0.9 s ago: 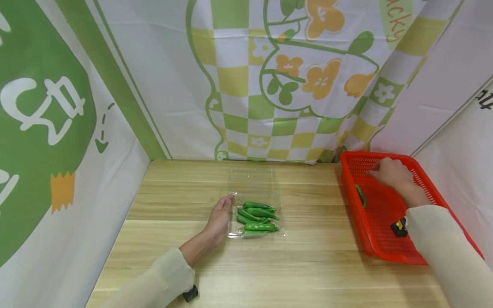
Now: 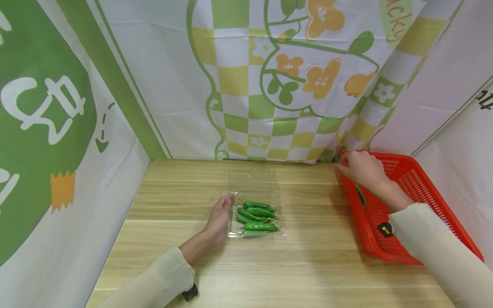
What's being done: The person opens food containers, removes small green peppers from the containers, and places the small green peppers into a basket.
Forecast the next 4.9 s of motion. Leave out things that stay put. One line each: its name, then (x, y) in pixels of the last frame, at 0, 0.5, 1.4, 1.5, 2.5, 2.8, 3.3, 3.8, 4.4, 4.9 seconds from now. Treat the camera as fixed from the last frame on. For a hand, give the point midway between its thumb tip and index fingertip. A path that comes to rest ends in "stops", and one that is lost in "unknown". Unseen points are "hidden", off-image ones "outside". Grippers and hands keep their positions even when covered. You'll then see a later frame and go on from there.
small bright green pepper: (260, 228) (260, 228) (260, 228) (260, 228) (260, 228) (254, 226) (253, 226) (252, 222) (252, 220) (256, 214)
right hand: (335, 168) (308, 174) (274, 197) (271, 199) (257, 222) (255, 223) (254, 225) (252, 223) (251, 222) (254, 218)

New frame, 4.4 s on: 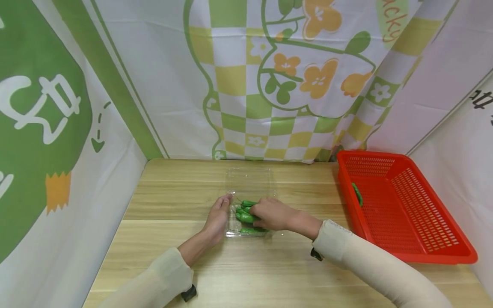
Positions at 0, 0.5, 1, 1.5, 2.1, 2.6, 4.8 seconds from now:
small bright green pepper: (250, 219) (254, 213) (258, 206) (270, 191) (298, 168) (321, 157) (369, 188)
right hand: (249, 222) (252, 217) (255, 212) (265, 197) (290, 175) (312, 163) (357, 187)

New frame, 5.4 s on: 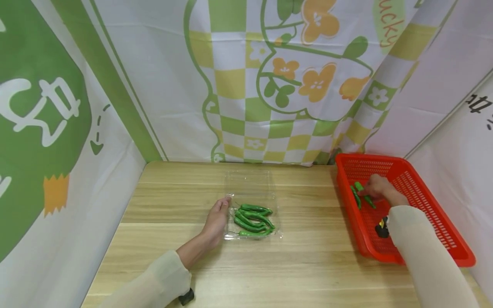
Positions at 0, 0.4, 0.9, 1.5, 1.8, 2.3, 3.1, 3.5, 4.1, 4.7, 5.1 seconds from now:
right hand: (353, 192) (352, 194) (351, 195) (354, 187) (350, 180) (335, 169) (284, 185) (265, 202) (252, 222) (249, 229) (248, 230)

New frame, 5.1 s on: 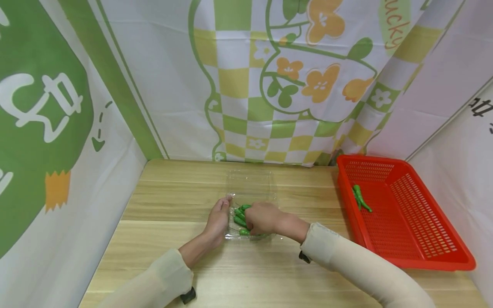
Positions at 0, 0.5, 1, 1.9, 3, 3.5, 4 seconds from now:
small curved green pepper: (250, 233) (248, 229) (249, 226) (251, 215) (264, 199) (282, 188) (306, 174)
right hand: (248, 229) (246, 226) (246, 226) (250, 218) (262, 203) (279, 192) (302, 179)

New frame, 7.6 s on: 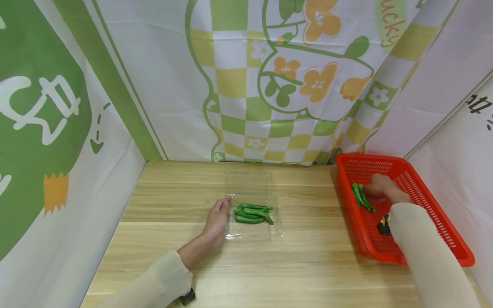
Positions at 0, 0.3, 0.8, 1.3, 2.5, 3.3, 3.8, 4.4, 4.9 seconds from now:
right hand: (358, 190) (360, 188) (359, 182) (349, 171) (289, 179) (259, 203) (249, 214) (245, 222) (243, 221)

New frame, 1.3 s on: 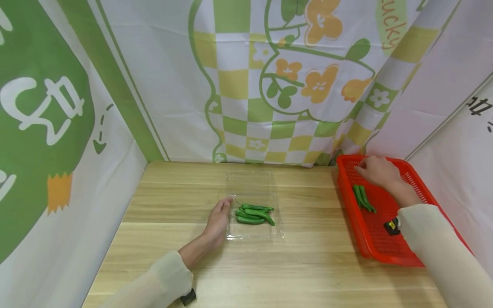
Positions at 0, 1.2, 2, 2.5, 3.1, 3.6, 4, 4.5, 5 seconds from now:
right hand: (350, 172) (291, 180) (261, 204) (250, 214) (246, 222) (244, 222) (244, 221) (241, 223) (239, 224)

